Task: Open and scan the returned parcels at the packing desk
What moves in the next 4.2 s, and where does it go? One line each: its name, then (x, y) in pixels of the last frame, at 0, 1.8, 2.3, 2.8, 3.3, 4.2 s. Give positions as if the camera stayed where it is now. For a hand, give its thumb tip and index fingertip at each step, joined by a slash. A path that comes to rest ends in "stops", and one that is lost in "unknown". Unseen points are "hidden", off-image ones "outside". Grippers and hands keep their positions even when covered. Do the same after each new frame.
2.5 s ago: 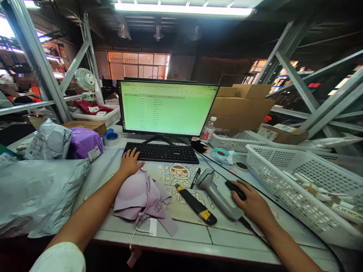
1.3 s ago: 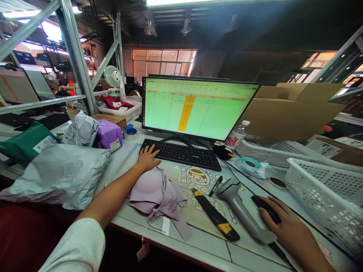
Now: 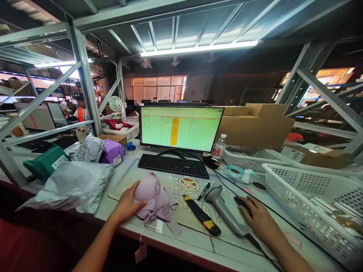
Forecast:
large grey poly mailer: (77, 185) hidden hidden (91, 176) (128, 180) (148, 197)

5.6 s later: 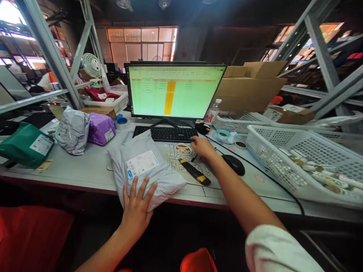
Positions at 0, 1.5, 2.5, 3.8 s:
large grey poly mailer: (145, 170) (146, 165) (143, 164) (139, 183)
black and yellow utility knife: (195, 172) (170, 159) (189, 166) (197, 170)
left hand: (152, 205)/(157, 184) (130, 159)/(129, 154) (137, 156)/(134, 153) (155, 190)/(159, 172)
right hand: (195, 143)/(193, 139) (169, 160)/(163, 154) (188, 167)/(187, 161) (178, 184)/(172, 179)

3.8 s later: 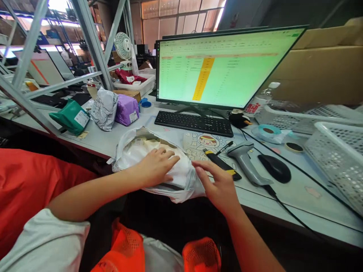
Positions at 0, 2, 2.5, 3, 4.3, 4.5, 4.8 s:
wrinkled grey poly mailer: hidden hidden hidden (156, 142) (148, 148) (149, 151) (142, 145)
black and yellow utility knife: (222, 165) (222, 165) (222, 165) (222, 165) (207, 154) (198, 157) (210, 165)

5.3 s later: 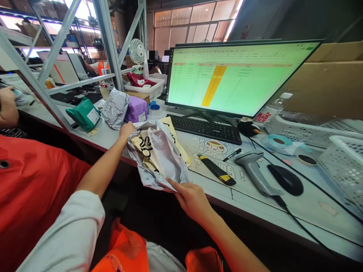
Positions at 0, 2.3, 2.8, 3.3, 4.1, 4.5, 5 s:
bagged yellow garment: (147, 150) (186, 108) (165, 147) (168, 144) (170, 149) (165, 149) (173, 93)
grey barcode scanner: (257, 172) (257, 172) (252, 162) (212, 157) (197, 152) (187, 157) (197, 153)
left hand: (131, 123)/(130, 122) (177, 125)/(179, 127) (178, 182)/(184, 180) (172, 166)/(174, 162) (151, 154)/(147, 146) (149, 130)/(147, 133) (158, 120)/(157, 123)
right hand: (177, 190)/(167, 179) (314, 185)/(319, 179) (248, 171)/(257, 169) (212, 172)/(210, 169) (199, 165)/(196, 163) (189, 168)/(187, 164) (198, 163)/(198, 161)

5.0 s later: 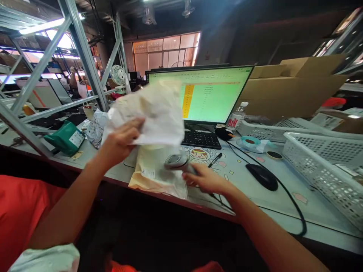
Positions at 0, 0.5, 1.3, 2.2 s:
bagged yellow garment: (149, 115) (161, 163) (170, 178) (169, 176)
grey barcode scanner: (181, 165) (244, 157) (205, 141) (243, 169)
left hand: (138, 140)/(138, 142) (153, 181)/(158, 183) (152, 194)/(159, 183) (142, 184)/(153, 178)
right hand: (184, 175)/(183, 173) (230, 166)/(244, 172) (199, 149)/(207, 151) (198, 147)/(198, 142)

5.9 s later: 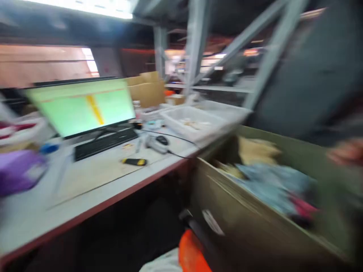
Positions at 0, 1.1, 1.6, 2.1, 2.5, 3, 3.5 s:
small grey parcel: hidden outside (45, 171) (88, 173) (87, 173) (89, 178) (85, 181)

